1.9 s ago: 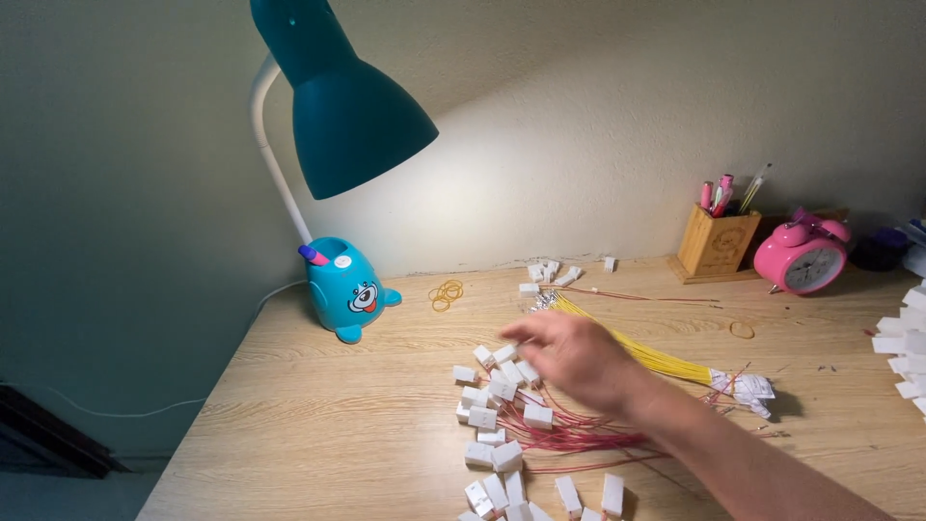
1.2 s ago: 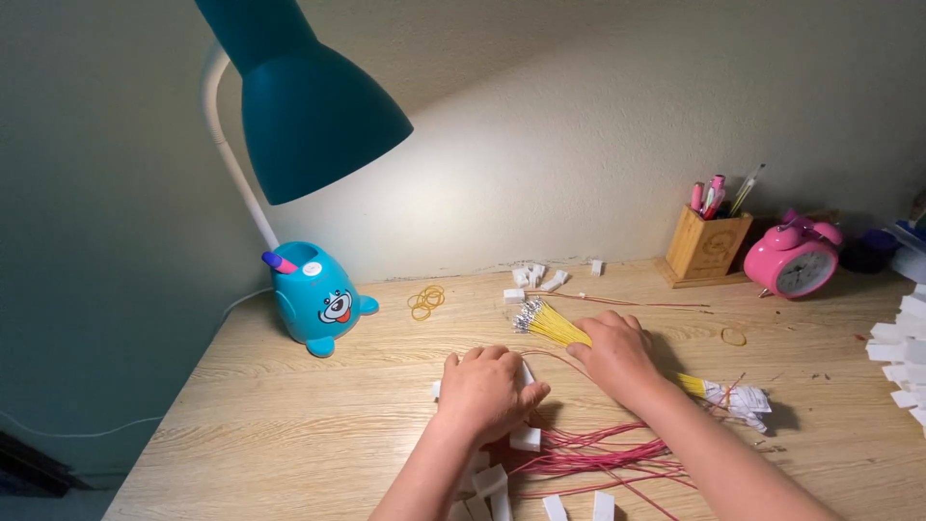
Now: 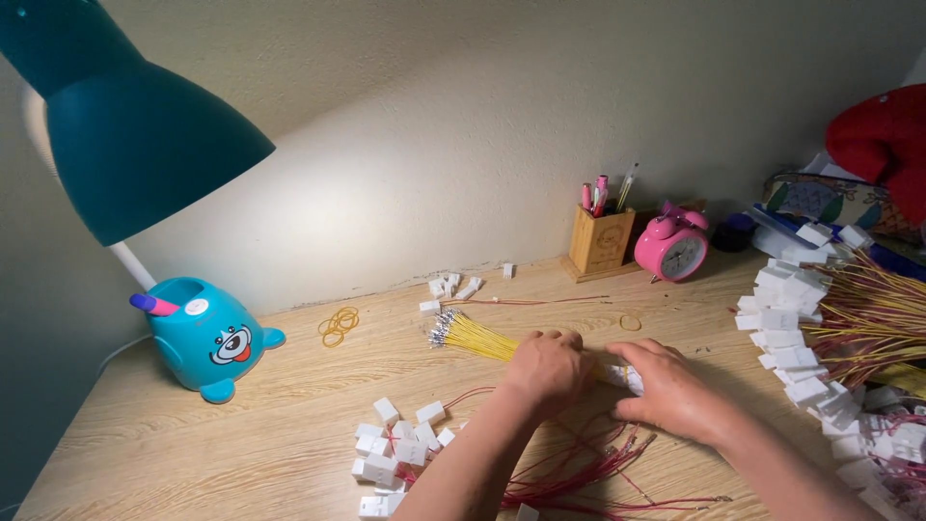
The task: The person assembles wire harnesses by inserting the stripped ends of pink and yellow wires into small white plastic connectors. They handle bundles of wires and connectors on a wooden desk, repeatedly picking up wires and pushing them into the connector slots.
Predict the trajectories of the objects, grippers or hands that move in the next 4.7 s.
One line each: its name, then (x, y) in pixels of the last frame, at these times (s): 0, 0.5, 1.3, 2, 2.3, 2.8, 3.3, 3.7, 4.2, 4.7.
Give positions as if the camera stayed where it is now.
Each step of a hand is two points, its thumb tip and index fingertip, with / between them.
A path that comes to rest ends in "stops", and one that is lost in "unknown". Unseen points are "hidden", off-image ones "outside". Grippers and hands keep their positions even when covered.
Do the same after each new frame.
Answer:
yellow wire bundle: (506, 350) (488, 345) (484, 355) (484, 359) (485, 362) (480, 366) (478, 366) (475, 358) stops
white paper wrapper: (624, 378) (603, 315) (600, 306) (596, 303) (598, 314) (596, 328) (601, 337) (590, 304) (595, 320) (584, 300)
thin rubber band: hidden (595, 320) (592, 312) (591, 311) (593, 320) (604, 329) (612, 327) (601, 319) (624, 305) (592, 337)
left hand: (593, 367)/(592, 359) (567, 332)/(559, 337) (569, 336)/(564, 330) (571, 333)/(563, 333) (572, 344)/(564, 343) (571, 344)/(565, 339) (569, 346)/(577, 333) (556, 321)/(567, 307) (562, 328)/(571, 316) (552, 315)/(564, 308)
right hand: (620, 412)/(610, 348) (610, 344)/(617, 343) (609, 319)/(613, 331) (597, 324)/(604, 322) (605, 325)/(614, 337) (617, 335)/(616, 344) (615, 326)/(618, 329) (605, 328)/(598, 326) (609, 308)/(608, 305) (593, 350)/(592, 357)

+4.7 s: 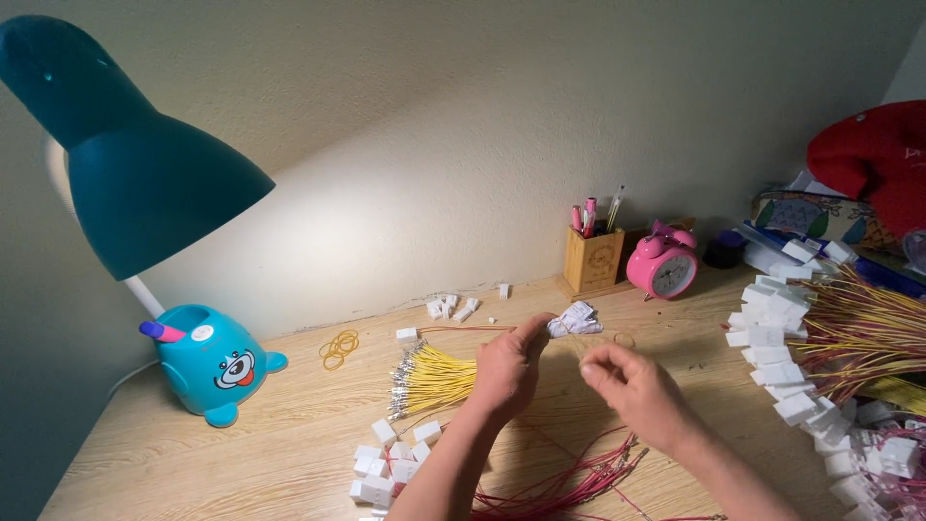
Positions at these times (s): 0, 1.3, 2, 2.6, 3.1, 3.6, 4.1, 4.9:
yellow wire bundle: (469, 376) (491, 374) (484, 366) (489, 367) (503, 374) (477, 390) stops
white paper wrapper: (574, 320) (601, 350) (587, 315) (634, 294) (621, 303) stops
left hand: (547, 334)/(559, 327) (568, 366)/(566, 336) (559, 336)/(557, 334) (561, 356)/(555, 352) (568, 361)/(570, 359) (451, 366)/(450, 369) (413, 451)/(417, 451) (440, 442)/(449, 425)
right hand: (587, 368)/(586, 376) (623, 342)/(619, 319) (613, 343)/(620, 337) (658, 325)/(660, 324) (641, 328)/(628, 291) (516, 393)/(510, 386) (505, 447)/(501, 453) (467, 401)/(460, 399)

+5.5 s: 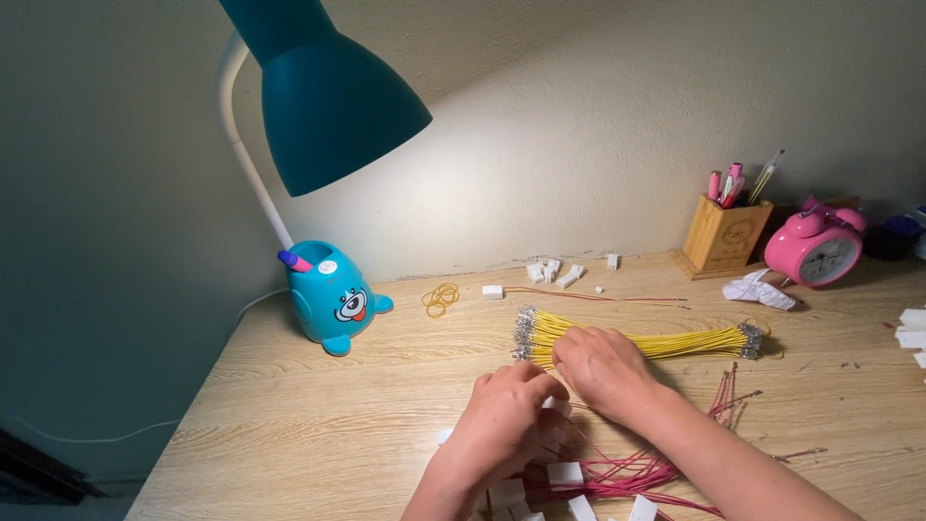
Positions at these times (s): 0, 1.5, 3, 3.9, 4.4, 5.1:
white connector with pink wire: (556, 405) (514, 333) (461, 317) (521, 340) stops
single yellow wire: hidden hidden (638, 292) (579, 318) (585, 333) (575, 333)
left hand: (550, 417)/(558, 406) (513, 336)/(518, 313) (461, 320)/(464, 294) (524, 350)/(530, 326) stops
right hand: (560, 361)/(566, 365) (607, 320)/(608, 320) (646, 298)/(646, 310) (585, 324)/(589, 326) (593, 331)/(596, 338) (582, 332)/(583, 336)

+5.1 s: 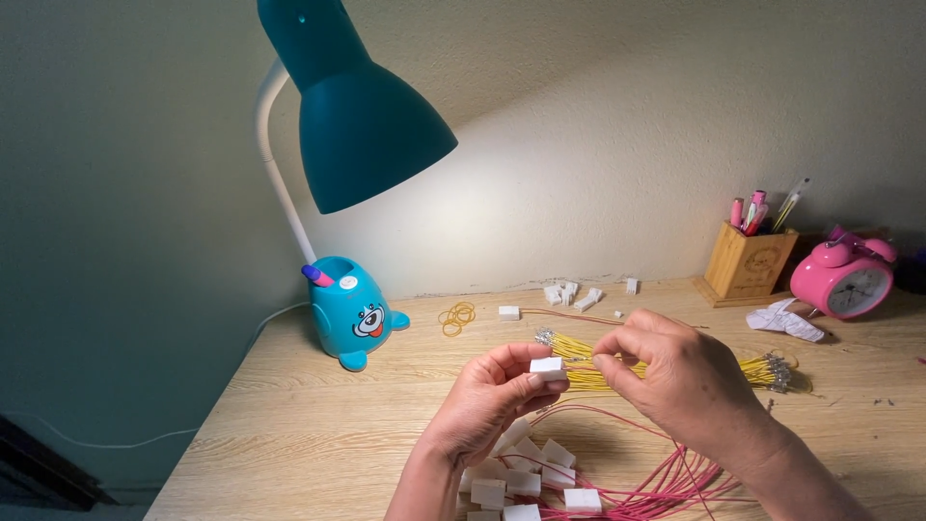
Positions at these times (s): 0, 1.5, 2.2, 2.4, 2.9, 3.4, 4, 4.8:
single yellow wire: (596, 360) (592, 364) (600, 370) (601, 373) (593, 367) (578, 367) stops
right hand: (603, 359)/(605, 363) (600, 358)/(600, 364) (588, 373)/(590, 377) (583, 376)/(589, 379) (585, 368)/(591, 381) stops

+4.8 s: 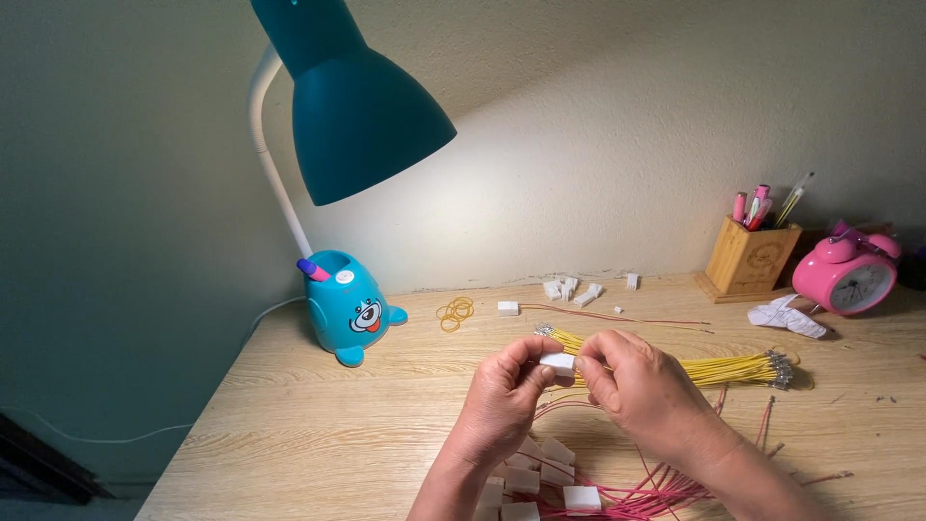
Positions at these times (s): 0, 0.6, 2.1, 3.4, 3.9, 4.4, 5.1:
single yellow wire: (580, 365) (579, 364) (600, 361) (601, 367) (604, 363) stops
left hand: (557, 369)/(565, 354) (556, 369)/(563, 355) (553, 366)/(560, 347) (553, 366)/(561, 348) (548, 362)/(551, 346) stops

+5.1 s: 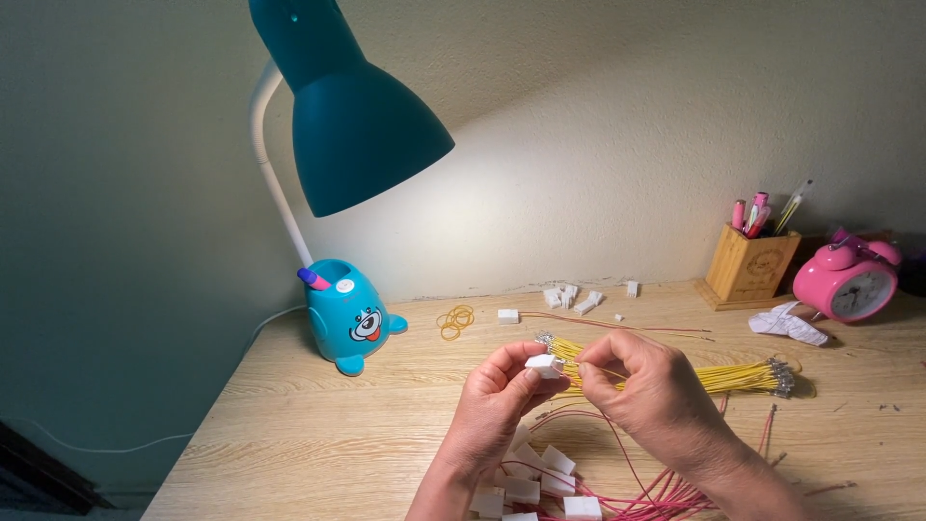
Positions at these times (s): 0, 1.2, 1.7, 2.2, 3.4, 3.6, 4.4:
right hand: (587, 369)/(586, 370) (582, 373)/(581, 380) (585, 372)/(586, 378) (589, 369)/(593, 381) (588, 375)/(588, 386) stops

